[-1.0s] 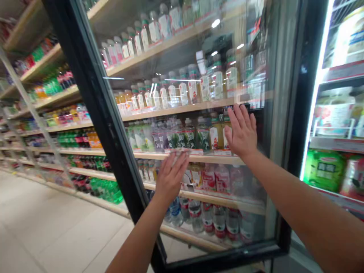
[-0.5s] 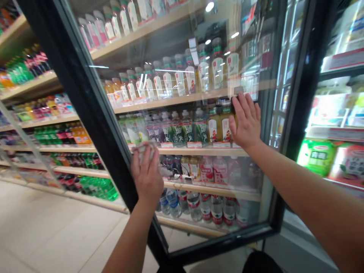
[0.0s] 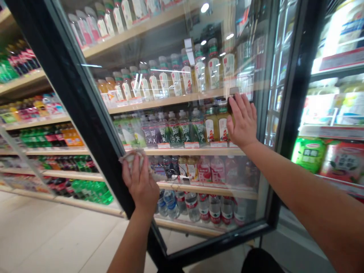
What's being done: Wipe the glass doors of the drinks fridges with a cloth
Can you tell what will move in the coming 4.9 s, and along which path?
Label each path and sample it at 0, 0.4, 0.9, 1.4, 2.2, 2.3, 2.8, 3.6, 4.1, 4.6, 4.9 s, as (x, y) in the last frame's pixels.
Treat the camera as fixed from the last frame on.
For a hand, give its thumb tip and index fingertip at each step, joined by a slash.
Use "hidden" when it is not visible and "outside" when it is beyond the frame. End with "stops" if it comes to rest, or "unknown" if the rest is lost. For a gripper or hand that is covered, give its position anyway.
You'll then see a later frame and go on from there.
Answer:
small crumpled pale cloth: (134, 160) (143, 167) (165, 144) (197, 126) (170, 123) (170, 143) (146, 165) (154, 153) (185, 155) (207, 154) (200, 148)
left hand: (150, 174)/(149, 159) (157, 181)/(155, 166) (177, 161)/(179, 145) (204, 146)/(210, 131) (178, 146)/(183, 128) (177, 159)/(181, 144) (156, 176)/(155, 161) (167, 169)/(167, 153) (190, 168)/(195, 153) (207, 165)/(216, 152) (205, 161)/(204, 148)
right hand: (228, 119)/(229, 98) (229, 119)/(228, 98) (230, 118)/(228, 97) (229, 118)/(226, 99) (230, 118)/(227, 99) (230, 118)/(227, 99) (227, 129)/(230, 109) (226, 130)/(229, 112) (227, 130)/(229, 112) (228, 131)/(231, 113) (213, 170)/(209, 152)

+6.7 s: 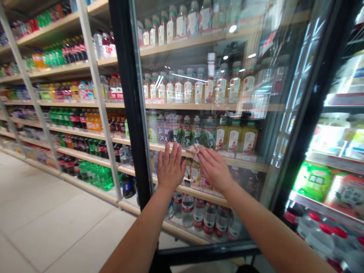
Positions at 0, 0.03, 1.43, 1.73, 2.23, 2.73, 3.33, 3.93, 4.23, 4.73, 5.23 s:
small crumpled pale cloth: (197, 151) (201, 146) (224, 153) (223, 154) (279, 152) (262, 170) (267, 159) (230, 165) (237, 139) (209, 157) (209, 160)
left hand: (184, 160)/(180, 145) (184, 160)/(180, 145) (181, 157)/(180, 143) (184, 158)/(181, 142) (225, 157)/(227, 141) (236, 159)/(242, 146) (238, 161)/(247, 148) (195, 159)/(197, 144) stops
right hand: (205, 160)/(197, 148) (207, 158)/(200, 145) (226, 164)/(222, 155) (229, 164)/(224, 155) (276, 167)/(278, 156) (269, 180)/(262, 170) (265, 171)/(270, 160) (235, 170)/(230, 160) (233, 155)/(237, 142) (214, 165)/(210, 154) (216, 166)/(210, 156)

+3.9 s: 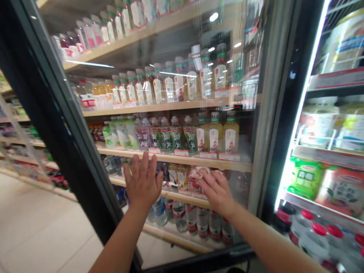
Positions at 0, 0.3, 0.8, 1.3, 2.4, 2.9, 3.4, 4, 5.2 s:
small crumpled pale cloth: (201, 176) (203, 146) (172, 170) (173, 173) (216, 134) (178, 138) (176, 157) (201, 124) (192, 135)
right hand: (208, 180)/(199, 171) (203, 164)/(200, 150) (181, 178)/(168, 169) (184, 179)/(170, 170) (215, 152)/(211, 138) (185, 155)/(173, 140) (188, 162)/(171, 154) (206, 144)/(193, 132) (201, 151)/(186, 140)

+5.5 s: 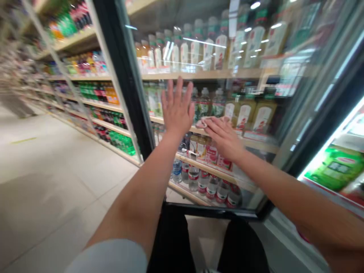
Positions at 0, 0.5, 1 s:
small crumpled pale cloth: (208, 124) (216, 108) (238, 91)
right hand: (216, 131)/(202, 121) (218, 123)/(207, 108) (236, 113)/(230, 94)

